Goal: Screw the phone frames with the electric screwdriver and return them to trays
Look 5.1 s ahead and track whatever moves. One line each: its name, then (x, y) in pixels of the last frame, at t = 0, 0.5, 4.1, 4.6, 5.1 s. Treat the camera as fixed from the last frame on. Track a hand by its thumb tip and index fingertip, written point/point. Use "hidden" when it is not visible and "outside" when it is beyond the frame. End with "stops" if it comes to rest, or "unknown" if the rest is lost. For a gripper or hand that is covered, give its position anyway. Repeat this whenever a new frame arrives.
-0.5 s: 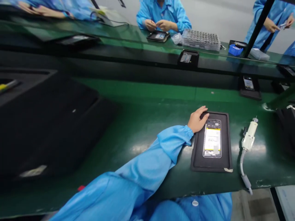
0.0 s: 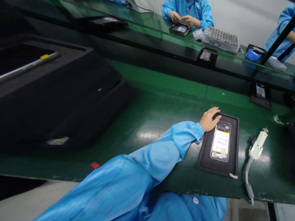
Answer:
left hand: (219, 116)/(221, 111) (217, 115)/(219, 110) (236, 154)/(236, 123) (198, 119)/(197, 109) (231, 155)/(229, 132)

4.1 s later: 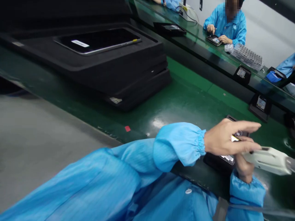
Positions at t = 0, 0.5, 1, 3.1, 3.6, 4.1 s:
black foam tray: (260, 107) (260, 107) (260, 107) (260, 107) (261, 102) (249, 141)
phone frame with battery: (232, 147) (232, 147) (233, 141) (100, 41) hidden hidden
phone frame with battery: (261, 103) (261, 103) (261, 103) (261, 103) (265, 99) (254, 133)
left hand: (257, 150)/(260, 126) (218, 118)/(217, 109) (237, 161)/(239, 139) (191, 118)/(195, 112) (244, 102)/(246, 106) (222, 150)/(227, 153)

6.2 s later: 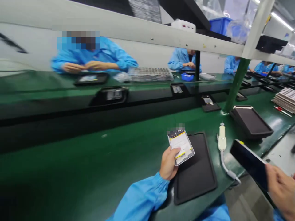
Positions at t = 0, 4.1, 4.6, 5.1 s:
black foam tray: (195, 169) (194, 162) (192, 159) (192, 159)
left hand: (181, 148)/(181, 141) (181, 135)/(184, 130) (177, 136)/(181, 130) (177, 135)/(181, 130)

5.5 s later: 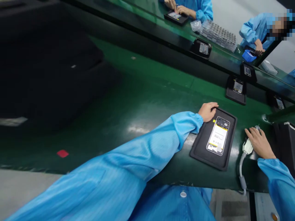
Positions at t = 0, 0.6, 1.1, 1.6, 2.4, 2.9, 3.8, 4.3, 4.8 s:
white electric screwdriver: (250, 143) (267, 158) (257, 147) (254, 154) (250, 143) stops
black foam tray: (214, 138) (214, 139) (215, 139) (214, 139) (215, 140) (217, 138) (213, 140) (190, 118) outside
phone frame with battery: (218, 136) (218, 136) (218, 136) (218, 136) (218, 136) (220, 136) (217, 139) (197, 121) outside
left hand: (214, 109)/(219, 107) (215, 109)/(220, 107) (215, 109)/(220, 107) (215, 109)/(220, 106) (223, 123)/(227, 114) (227, 143)/(229, 121) (202, 137)/(202, 124) (166, 120)/(171, 105) (99, 115)/(127, 114)
right hand: (252, 138)/(246, 130) (249, 145)/(256, 138) (233, 137)/(239, 134) (229, 143)/(234, 140) (259, 148)/(268, 140) (231, 150)/(232, 141) (222, 148)/(226, 141) unknown

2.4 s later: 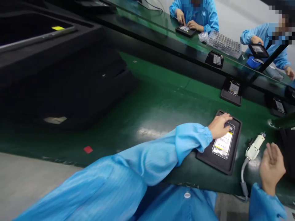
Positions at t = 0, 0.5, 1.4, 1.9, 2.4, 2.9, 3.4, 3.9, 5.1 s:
black foam tray: (220, 143) (222, 141) (218, 143) (198, 121) outside outside hidden hidden hidden
black foam tray: (232, 91) (232, 91) (232, 91) (232, 91) (232, 91) (232, 91) (228, 109) (224, 128) (227, 147)
phone frame with battery: (224, 141) (225, 139) (222, 142) (204, 124) outside outside hidden hidden hidden
phone frame with battery: (234, 88) (234, 88) (234, 88) (234, 88) (234, 88) (234, 88) (233, 102) (232, 120) hidden
left hand: (228, 127)/(232, 118) (232, 146)/(234, 125) (208, 139)/(208, 127) (177, 121)/(180, 108) (121, 116)/(141, 116) (136, 98)/(147, 95) unknown
right hand: (265, 152)/(274, 145) (236, 154)/(237, 145) (227, 151)/(231, 145) unknown

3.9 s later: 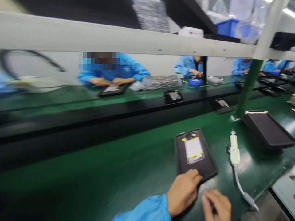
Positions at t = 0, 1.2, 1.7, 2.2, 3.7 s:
black foam tray: (196, 157) (210, 172) (210, 172) (210, 172) (201, 160)
phone frame with battery: hidden outside outside (232, 174) (199, 166)
phone frame with battery: (194, 147) hidden hidden (184, 156) outside
right hand: (204, 201)/(200, 197) outside outside (247, 193)/(236, 180) outside

